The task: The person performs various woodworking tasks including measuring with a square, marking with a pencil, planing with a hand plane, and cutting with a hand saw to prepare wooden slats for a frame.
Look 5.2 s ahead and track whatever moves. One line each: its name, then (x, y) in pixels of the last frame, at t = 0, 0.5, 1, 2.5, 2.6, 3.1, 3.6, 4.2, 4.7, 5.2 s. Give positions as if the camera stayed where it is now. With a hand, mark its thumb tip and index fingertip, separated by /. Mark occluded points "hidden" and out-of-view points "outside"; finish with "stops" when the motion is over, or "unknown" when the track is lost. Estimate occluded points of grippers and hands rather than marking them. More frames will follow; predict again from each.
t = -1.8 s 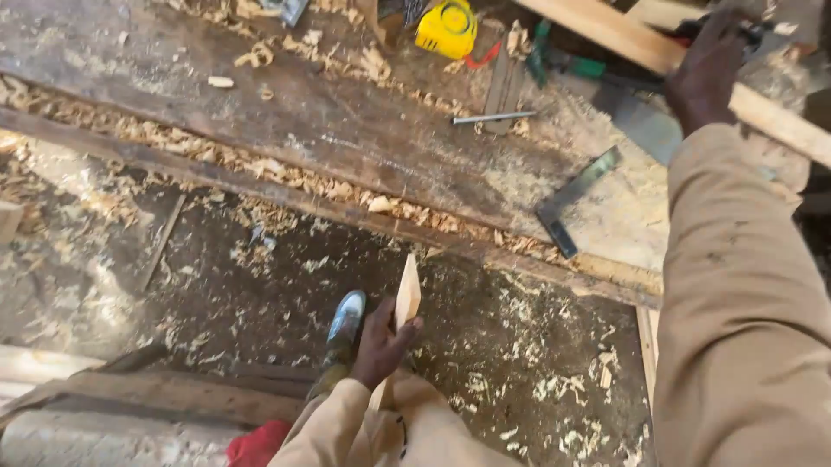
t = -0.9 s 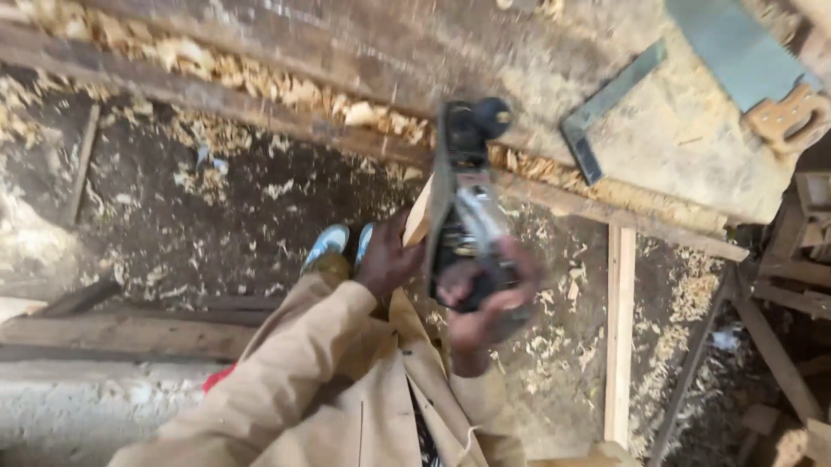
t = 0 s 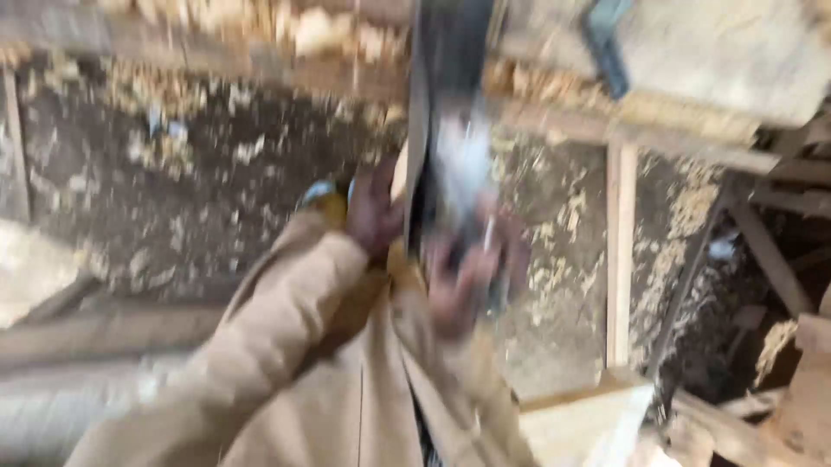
wooden slat with mitred end: (401, 175) (416, 174) (417, 176) (402, 186) (410, 176) (407, 177) (404, 174) (403, 182) (409, 168) (414, 149)
metal hand plane: (452, 143) (440, 236) (416, 213) (436, 155) (435, 223) (437, 142) (438, 80) (417, 175) (427, 193) (468, 141)
left hand: (413, 181)/(423, 156) (424, 194)/(411, 146) (427, 196)/(419, 160) (411, 195)/(403, 146) (422, 208)/(421, 158) (415, 195)/(406, 158) (415, 188)/(410, 153) (406, 202)/(398, 147) (415, 191)/(407, 141) (424, 170)/(411, 126)
right hand: (480, 246)/(485, 215) (477, 310)/(476, 266) (455, 304)/(442, 293) (484, 253)/(469, 231) (469, 309)/(480, 292) (477, 238)/(475, 204) (485, 175)/(480, 129) (418, 251)/(431, 270) (425, 278)/(446, 297) (522, 240)/(520, 191)

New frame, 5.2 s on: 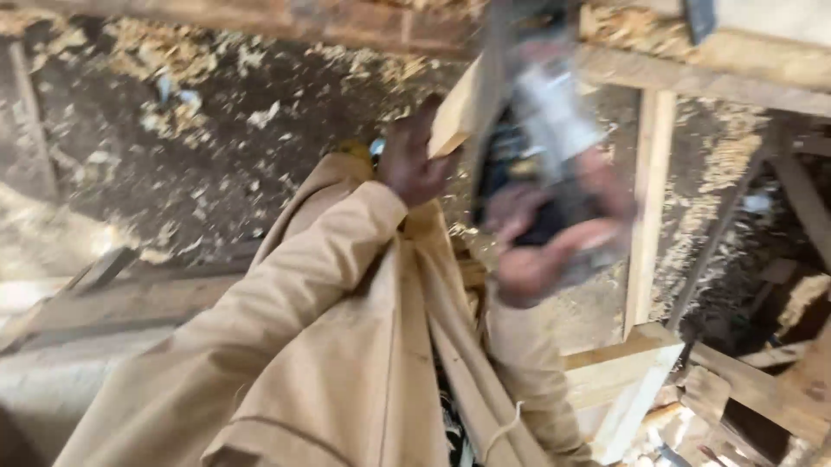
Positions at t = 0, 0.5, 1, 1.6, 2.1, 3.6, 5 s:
wooden slat with mitred end: (454, 119) (433, 132) (438, 117) (431, 129) (434, 122) (441, 130) hidden
metal hand plane: (539, 123) (504, 121) (487, 194) (503, 80) (515, 55) (513, 66) (449, 102)
left hand: (464, 142)/(451, 94) (443, 147)/(438, 91) (438, 157)/(436, 99) (443, 164)/(441, 105) (445, 154)/(452, 111) (459, 130)/(462, 103) (407, 168)/(405, 152)
right hand: (602, 236)/(595, 178) (535, 231)/(556, 201) (506, 267)/(529, 305) (527, 210)/(542, 203) (550, 245)/(585, 245) (497, 155)/(541, 96) (535, 268)/(518, 254)

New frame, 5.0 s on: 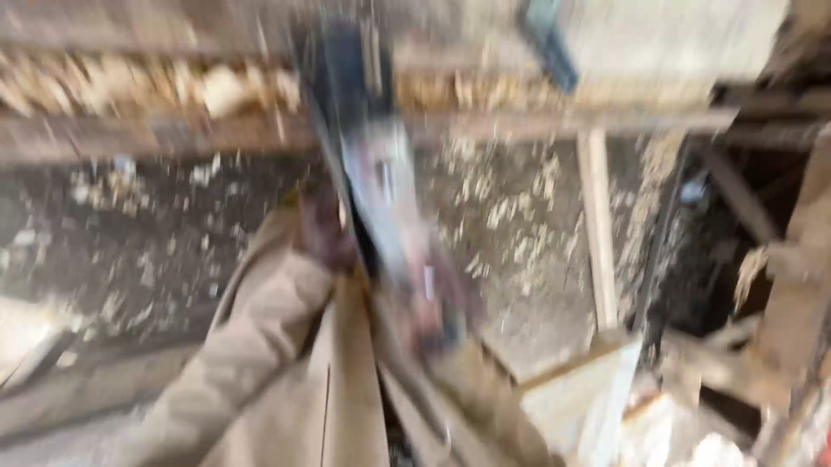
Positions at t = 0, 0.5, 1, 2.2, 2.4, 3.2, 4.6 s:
wooden slat with mitred end: hidden (368, 170) (351, 201) outside outside outside outside
metal hand plane: (377, 175) (464, 130) (501, 29) hidden hidden hidden hidden
left hand: (350, 233)/(348, 218) (385, 195)/(367, 185) (383, 216)/(343, 206) outside outside outside outside
right hand: (478, 321)/(462, 308) (563, 206)/(526, 143) (627, 221)/(646, 1) unknown

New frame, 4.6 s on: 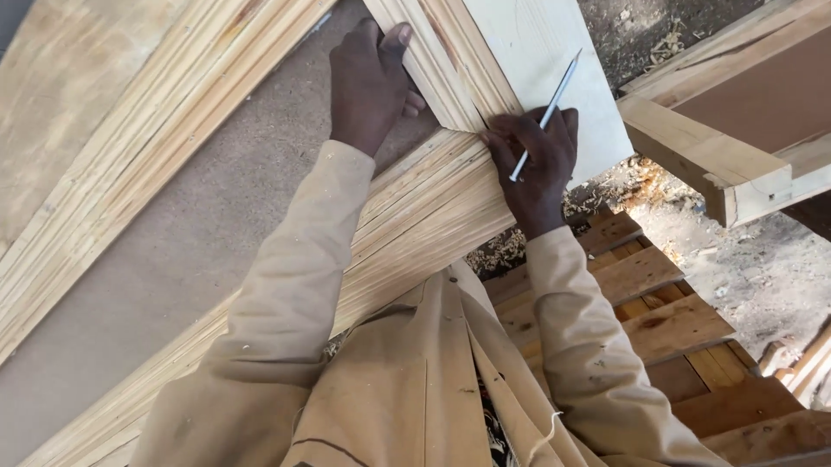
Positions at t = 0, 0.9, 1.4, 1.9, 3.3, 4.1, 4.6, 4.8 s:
wooden slat with mitred end: (413, 45) (443, 87) (461, 104) (466, 112) outside outside outside outside
pencil: (545, 117) (547, 115) (539, 121) (535, 138) (584, 91) outside outside outside
left hand: (404, 20)/(401, 57) (391, 51)/(405, 73) (381, 92)/(393, 108) (399, 102)/(404, 121) outside/(416, 19) (372, 3)/(384, 34) (397, 40)/(405, 20) (391, 38)/(402, 17)
right hand: (481, 130)/(493, 126) (476, 122)/(497, 121) (478, 125)/(510, 139) (480, 129)/(499, 129) (581, 92)/(585, 54) outside outside outside

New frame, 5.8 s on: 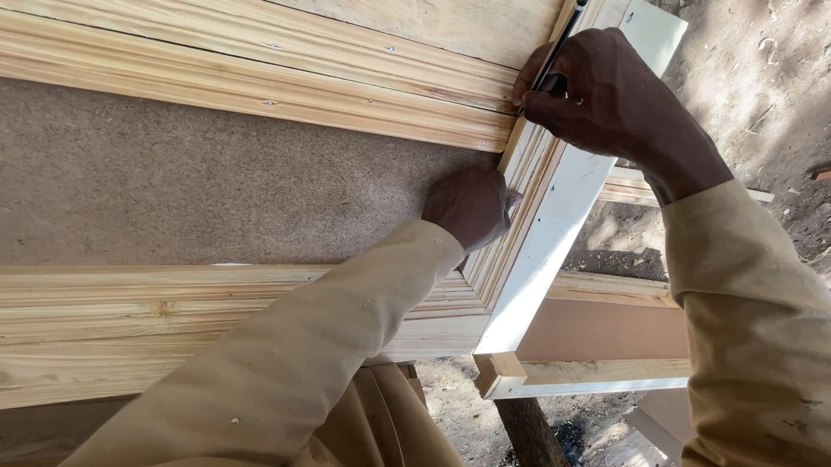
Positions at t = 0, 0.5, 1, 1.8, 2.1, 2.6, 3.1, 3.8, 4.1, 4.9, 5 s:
wooden slat with mitred end: (526, 153) (527, 156) (528, 157) (551, 142) (634, 241) outside outside outside outside outside outside
pencil: (552, 56) (553, 59) (553, 64) (687, 265) outside outside outside outside outside outside outside
left hand: (498, 213)/(517, 206) (504, 214)/(517, 204) (507, 214)/(520, 204) (539, 224)/(507, 238) (577, 336)/(549, 338) outside outside outside outside outside outside
right hand: (526, 102)/(524, 105) (531, 98)/(528, 104) (531, 95)/(531, 102) (645, 226)/(630, 235) outside outside outside outside outside outside outside

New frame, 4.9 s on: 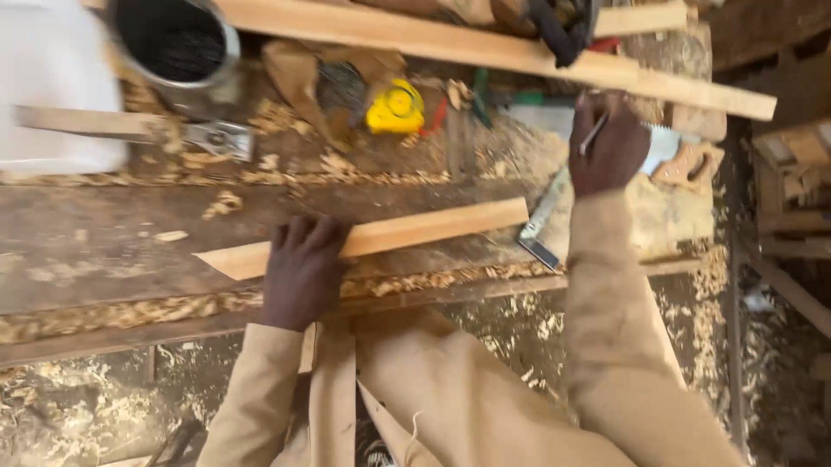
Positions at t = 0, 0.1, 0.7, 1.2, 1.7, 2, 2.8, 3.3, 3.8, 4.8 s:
wooden slat with mitred end: (370, 237) (392, 239) (429, 243) (462, 255) (458, 246) (457, 248) (451, 247) stops
pencil: (593, 134) (572, 230) (659, 333) (489, 296) (496, 297) (528, 305) (511, 288) (506, 264) (516, 296) (496, 272)
metal try square: (540, 218) (540, 218) (632, 278) (447, 237) (443, 229) stops
left hand: (350, 268)/(347, 234) (366, 265)/(368, 227) (401, 267)/(400, 232) (456, 303)/(460, 237) (436, 278)/(452, 253) (435, 276)/(452, 252) (434, 273)/(449, 251) stops
right hand: (575, 109)/(579, 130) (549, 205)/(556, 213) (639, 289)/(641, 292) (470, 286)/(476, 270) (485, 282)/(480, 266) (512, 280)/(500, 263) (489, 275)/(479, 274) (482, 254)/(477, 242) (490, 283)/(483, 270) (478, 262)/(472, 246)

